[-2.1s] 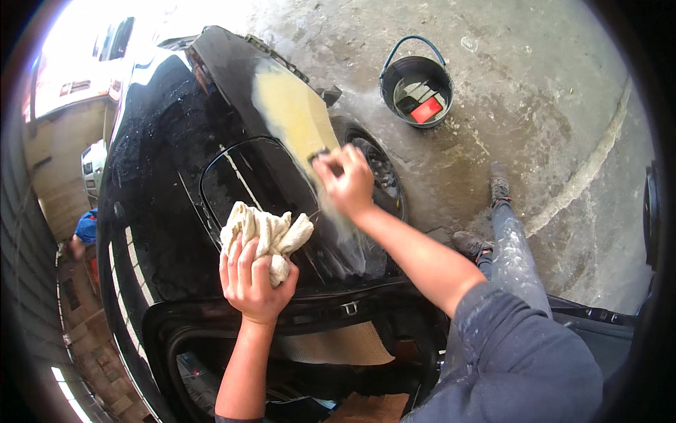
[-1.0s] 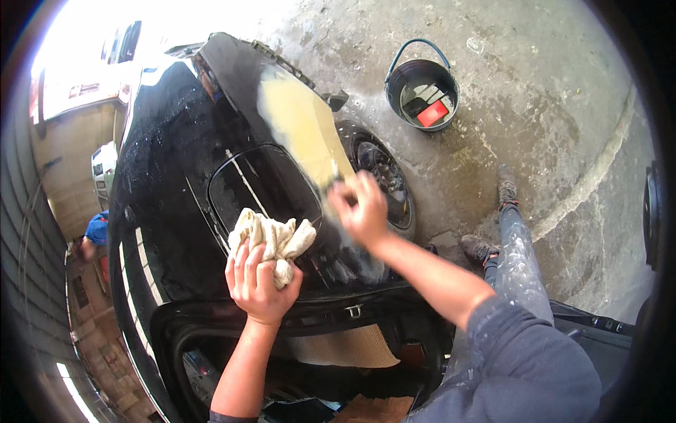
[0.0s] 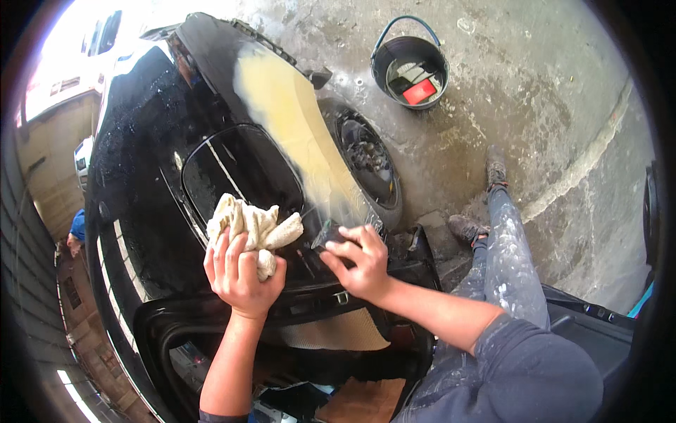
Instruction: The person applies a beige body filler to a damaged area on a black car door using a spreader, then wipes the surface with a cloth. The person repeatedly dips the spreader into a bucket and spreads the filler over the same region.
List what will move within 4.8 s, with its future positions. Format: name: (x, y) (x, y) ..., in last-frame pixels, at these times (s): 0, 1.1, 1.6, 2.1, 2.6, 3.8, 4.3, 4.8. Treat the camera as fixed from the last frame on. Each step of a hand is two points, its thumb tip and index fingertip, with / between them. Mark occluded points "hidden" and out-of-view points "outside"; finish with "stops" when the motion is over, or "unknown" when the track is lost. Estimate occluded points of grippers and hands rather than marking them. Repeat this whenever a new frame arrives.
dark sanding block: (327, 236) (292, 184) (321, 172) (336, 215) (347, 228) (328, 165) (338, 188) (338, 231)
left hand: (268, 253)/(253, 256) (263, 248)/(252, 247) (264, 249)/(253, 250) (266, 256)/(264, 233) (269, 256)/(265, 242) (263, 251)/(258, 258) stops
right hand: (311, 223)/(320, 214) (297, 218)/(304, 208) (315, 188)/(322, 186) (324, 215)/(332, 211) (333, 224)/(341, 219) (329, 194)/(336, 191) (333, 203)/(341, 198) (328, 228)/(335, 220)

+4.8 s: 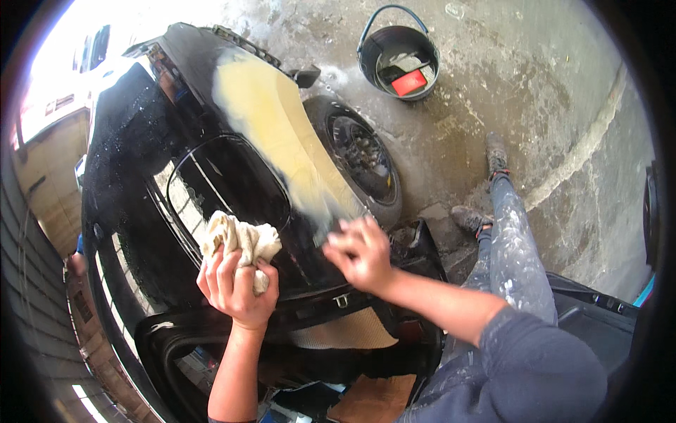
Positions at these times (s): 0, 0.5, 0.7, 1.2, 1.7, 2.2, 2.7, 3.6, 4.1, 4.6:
dark sanding block: (330, 235) (334, 233) (300, 150) (304, 147) (314, 165) (342, 201) (357, 234) (356, 236) (340, 187) (311, 155)
right hand: (320, 232)/(326, 224) (318, 230)/(327, 222) (305, 179)/(316, 175) (310, 175)/(319, 173) (319, 193)/(326, 187) (333, 211)/(341, 207) (343, 229)/(351, 225) (345, 232)/(353, 230) (337, 203)/(347, 207) (315, 179)/(324, 180)

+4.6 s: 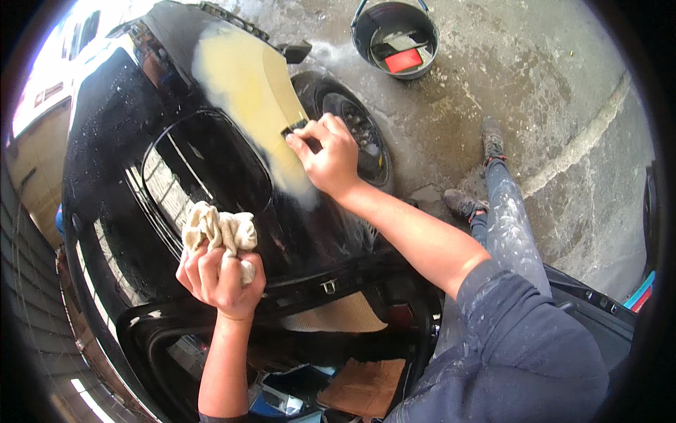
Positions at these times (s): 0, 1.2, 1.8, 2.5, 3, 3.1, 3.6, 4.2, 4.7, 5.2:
crumpled white cloth: (219, 231) (232, 227) (221, 241) hidden hidden hidden (195, 227) (195, 230) (192, 225) (189, 225)
dark sanding block: (297, 131) (285, 158) (241, 68) (243, 69) (246, 58) (243, 28) (242, 37) (252, 62) (255, 78) (263, 82)
left hand: (238, 252)/(236, 262) (254, 248)/(236, 229) (231, 253)/(203, 242) (195, 209)/(178, 202) (198, 208)/(181, 203) (199, 210)/(183, 204) (201, 214)/(185, 208) (198, 220)/(183, 215) stops
right hand: (301, 157)/(311, 157) (290, 177)/(281, 155) (244, 81)/(236, 66) (235, 73)/(236, 66) (240, 60)/(244, 57) (237, 41)/(241, 42) (236, 52)/(243, 52) (244, 88)/(247, 82) (251, 109)/(251, 100) (257, 117)/(260, 107)

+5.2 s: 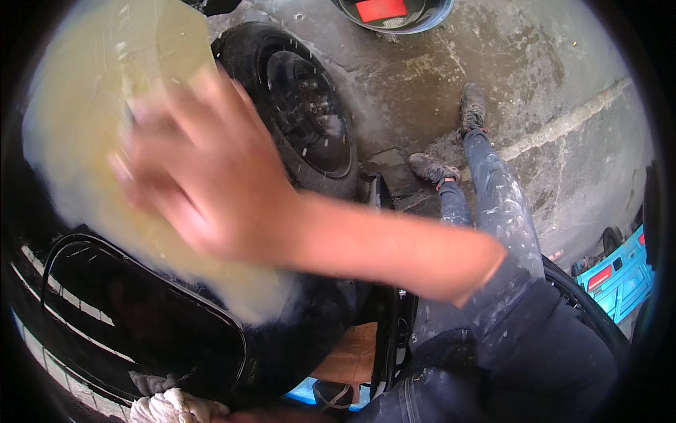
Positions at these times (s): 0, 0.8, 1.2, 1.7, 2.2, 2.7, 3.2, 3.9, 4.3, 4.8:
crumpled white cloth: (176, 408) (177, 411) (186, 416) (193, 420) (201, 418) (204, 418) (194, 419) (204, 409) (67, 352) (69, 366)
dark sanding block: (139, 132) (204, 212) (271, 281) (220, 293) (86, 225) (25, 155) hidden (98, 254) (105, 253) (91, 242)
left hand: (177, 400)/(160, 402) (181, 404)/(165, 407) (187, 406)/(171, 409) (196, 413)/(182, 417) (205, 413)/(192, 417) (210, 412)/(197, 416) outside (216, 394)/(202, 418) (75, 354)/(72, 365) (79, 363)/(71, 379)
right hand: (156, 221)/(152, 200) (200, 250)/(191, 234) (232, 299)/(224, 283) (192, 307)/(172, 293) (85, 252)/(75, 237) (49, 207)/(48, 197) (27, 171)/(30, 150) (90, 279)/(79, 260) (86, 265)/(78, 250) (79, 258)/(71, 240)

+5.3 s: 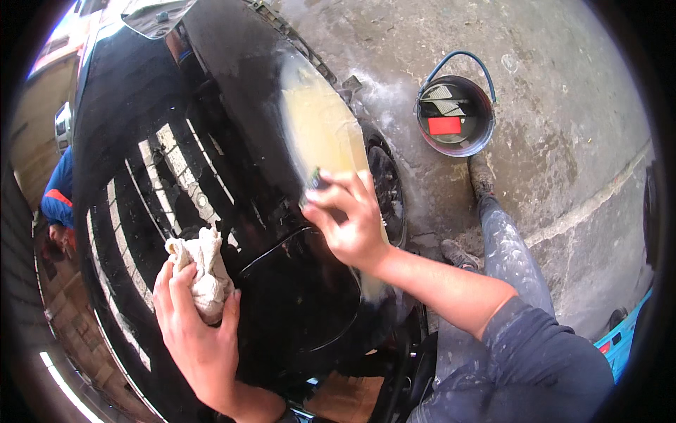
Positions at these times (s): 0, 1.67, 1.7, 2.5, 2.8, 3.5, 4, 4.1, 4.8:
crumpled white cloth: (201, 270) (222, 295) (222, 297) (232, 307) (233, 308) (231, 306) (236, 310) (235, 307) (232, 304)
dark sanding block: (318, 188) (297, 44) (299, 47) (298, 40) (299, 49) (316, 81) (312, 52) (311, 49) (306, 62)
left hand: (224, 298)/(189, 272) (241, 342)/(215, 294) (241, 344)/(215, 296) (253, 358)/(225, 305) (256, 360)/(227, 305) (257, 360)/(229, 307) (256, 359)/(229, 308) (255, 359)/(228, 307) (252, 357)/(226, 303)
right hand: (298, 196)/(305, 185) (286, 52)/(295, 55) (288, 55)/(297, 58) (287, 49)/(294, 52) (285, 55)/(294, 58) (296, 65)/(305, 67) (302, 57)/(310, 63) (302, 55)/(310, 61) (289, 65)/(302, 68)

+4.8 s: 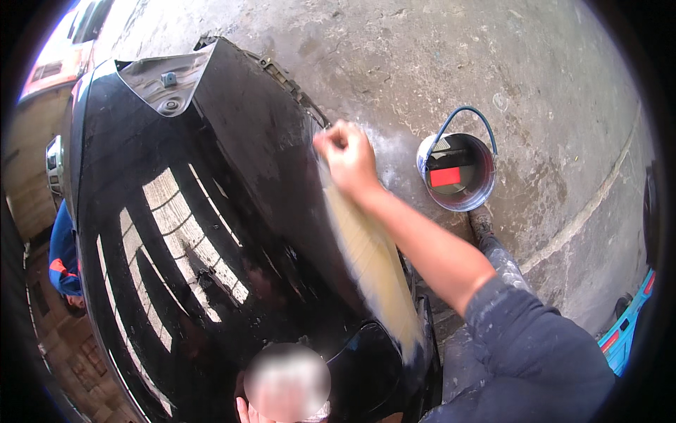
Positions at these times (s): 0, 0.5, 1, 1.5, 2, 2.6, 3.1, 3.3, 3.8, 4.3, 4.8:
crumpled white cloth: (293, 383) (296, 385) (293, 384) (296, 382) (293, 375) (357, 304) (314, 129) (341, 128) (443, 175) (423, 186) (466, 180)
dark sanding block: (330, 139) (338, 217) (354, 266) (352, 241) (324, 120) (471, 210) (530, 203) (543, 215) (544, 229) (550, 238) (540, 231)
left hand: (315, 421)/(292, 385) (317, 422)/(295, 386) (313, 419)/(292, 385) (318, 417)/(295, 383) (328, 406)/(277, 365) (358, 312)/(358, 301) (316, 128)/(310, 130) (350, 134)/(342, 126) (453, 172)/(439, 168) (442, 184)/(431, 171) (467, 193)/(461, 177)
right hand: (314, 143)/(325, 144) (323, 206)/(331, 203) (332, 258)/(339, 250) (332, 230)/(343, 223) (319, 115)/(324, 118) (465, 186)/(464, 187) (531, 182)/(528, 183) (544, 193)/(542, 194) (547, 210)/(545, 212) (553, 221)/(551, 222) (545, 210)/(542, 210)

